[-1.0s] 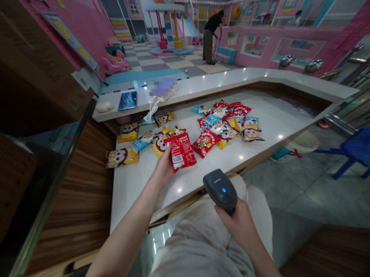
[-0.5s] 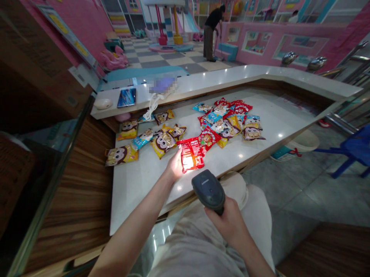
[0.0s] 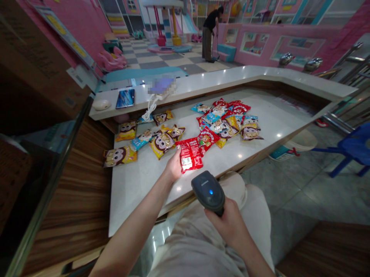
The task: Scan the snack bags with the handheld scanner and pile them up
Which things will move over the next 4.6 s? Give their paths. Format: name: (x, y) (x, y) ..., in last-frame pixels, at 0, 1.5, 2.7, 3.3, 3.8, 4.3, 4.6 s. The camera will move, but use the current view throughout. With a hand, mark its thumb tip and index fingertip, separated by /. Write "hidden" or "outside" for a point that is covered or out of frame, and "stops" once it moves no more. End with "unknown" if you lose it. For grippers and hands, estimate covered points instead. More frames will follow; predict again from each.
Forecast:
black handheld barcode scanner: (208, 191) (207, 187) (222, 188) (221, 189) (216, 187) (216, 185) (216, 184)
red snack bag: (190, 154) (188, 151) (205, 135) (199, 137) stops
yellow snack bag: (162, 144) (162, 144) (162, 144) (167, 143) (190, 156) stops
left hand: (182, 146)/(193, 146) (187, 149)/(188, 145) (211, 145)/(209, 129) (170, 151)/(164, 138) (186, 153)/(190, 150) (191, 156)/(194, 152) (192, 157)/(194, 153)
right hand: (208, 208)/(205, 206) (207, 204)/(205, 203) (219, 204)/(218, 204) (218, 206)/(215, 205) (214, 204)/(212, 202) (214, 201)/(212, 199) (214, 200)/(213, 201)

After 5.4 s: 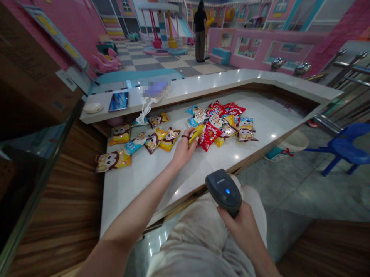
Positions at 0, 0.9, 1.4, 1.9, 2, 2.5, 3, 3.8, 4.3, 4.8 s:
black handheld barcode scanner: (224, 190) (220, 191) (221, 192) (221, 192) (220, 191) (212, 190) (210, 188) (221, 192) (219, 191) (218, 193)
yellow snack bag: (196, 135) (202, 126) (202, 126) (202, 126) (202, 126) (202, 126) (202, 126) hidden hidden hidden
yellow snack bag: (169, 138) (168, 138) (175, 155) (176, 149) (174, 148) (185, 160) (185, 161) (209, 114) (211, 117) (211, 117)
left hand: (198, 141)/(195, 131) (176, 144)/(176, 134) (178, 164)/(179, 147) (175, 156)/(176, 144) (173, 152)/(173, 143) (182, 159)/(183, 155) (183, 162)/(183, 157) (210, 122)/(210, 111) (197, 135)/(196, 121) (156, 145)/(155, 135)
right hand: (220, 205)/(219, 208) (216, 208)/(214, 207) (217, 208)/(215, 208) (218, 209)/(216, 210) (217, 209)/(215, 209) (210, 207)/(208, 205) (209, 206)/(207, 204) (218, 207)/(216, 205) (217, 206)/(215, 207) (215, 209)/(212, 208)

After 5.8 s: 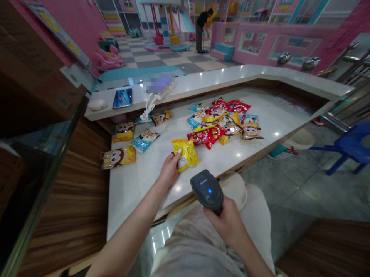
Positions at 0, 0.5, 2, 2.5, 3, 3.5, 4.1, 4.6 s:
black handheld barcode scanner: (207, 190) (203, 189) (221, 190) (218, 191) (219, 190) (216, 186) (216, 186) (227, 189)
yellow snack bag: (186, 153) (185, 153) (201, 118) (197, 121) stops
blue snack bag: (145, 140) (145, 140) (145, 140) (151, 139) (184, 151) (190, 156) (191, 156) (193, 132)
left hand: (183, 150)/(185, 150) (181, 150)/(185, 148) (196, 129)/(194, 118) (155, 144)/(153, 134) (175, 148)/(180, 149) (189, 159)/(187, 154) (190, 160)/(188, 154) (193, 137)/(191, 128)
right hand: (206, 207)/(204, 204) (204, 206)/(200, 202) (219, 206)/(216, 204) (216, 207)/(212, 202) (217, 207)/(214, 204) (214, 203)/(211, 200) (214, 204)/(212, 202) (223, 205)/(222, 204)

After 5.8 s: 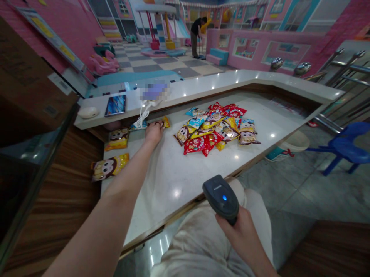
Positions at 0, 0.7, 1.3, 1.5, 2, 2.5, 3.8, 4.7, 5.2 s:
black handheld barcode scanner: (221, 197) (220, 202) (207, 202) (205, 202) (205, 202) (221, 202) (218, 197) stops
yellow snack bag: (160, 124) (179, 158) (184, 162) (185, 163) (185, 162) (190, 156) (205, 118) stops
blue snack bag: (138, 126) (138, 126) (138, 126) (138, 126) (138, 126) (138, 126) (143, 127) (175, 152) (184, 160)
left hand: (164, 128)/(162, 122) (170, 155)/(174, 156) (183, 162)/(183, 158) (182, 162)/(182, 158) (182, 162)/(182, 158) (188, 156)/(187, 149) (149, 129)/(143, 125) (159, 154)/(164, 155) (167, 157)/(174, 157)
right hand: (218, 214)/(217, 216) (218, 220)/(215, 219) (207, 221)/(204, 217) (205, 222)/(202, 217) (206, 223)/(203, 218) (218, 220)/(214, 218) (214, 212)/(214, 215) (215, 217)/(212, 215) (213, 216)/(210, 215)

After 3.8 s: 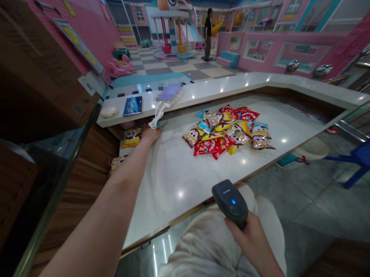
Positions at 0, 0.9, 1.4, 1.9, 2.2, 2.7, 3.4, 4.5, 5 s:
blue snack bag: (156, 127) (189, 153) (198, 161) (198, 162) (191, 144) (193, 147) (188, 149) stops
yellow snack bag: (131, 137) (131, 137) (131, 137) (131, 137) (131, 137) (131, 137) (153, 139) (193, 166) (190, 164)
left hand: (161, 129)/(156, 125) (172, 154)/(177, 154) (179, 157)/(186, 157) (179, 157)/(185, 158) (179, 150)/(182, 143) (184, 151)/(181, 138) (156, 145)/(152, 138) (184, 170)/(188, 164) (180, 163)/(185, 161)
right hand: (227, 216)/(227, 220) (228, 222)/(225, 219) (226, 221)/(223, 219) (226, 221)/(223, 218) (230, 220)/(227, 220) (230, 222)/(229, 224) (228, 222)/(227, 224) (222, 222)/(219, 220) (225, 223)/(221, 220)

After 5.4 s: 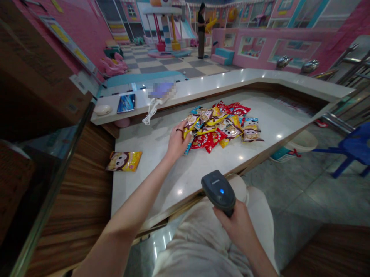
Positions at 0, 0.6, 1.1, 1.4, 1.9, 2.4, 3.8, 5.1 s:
black handheld barcode scanner: (219, 191) (222, 192) (223, 193) (222, 191) (215, 193) (223, 194) (235, 204) (235, 198)
yellow snack bag: (124, 161) (123, 160) (153, 157) (174, 155) (190, 159) (192, 159) (213, 160) (196, 161)
left hand: (191, 134)/(188, 121) (147, 156)/(132, 145) unknown
right hand: (216, 207)/(213, 205) (219, 206)/(216, 203) (220, 207)/(217, 205) (219, 207)/(216, 206) (214, 210)/(211, 209) (221, 211)/(219, 210) (231, 218)/(230, 222) (232, 213)/(229, 215)

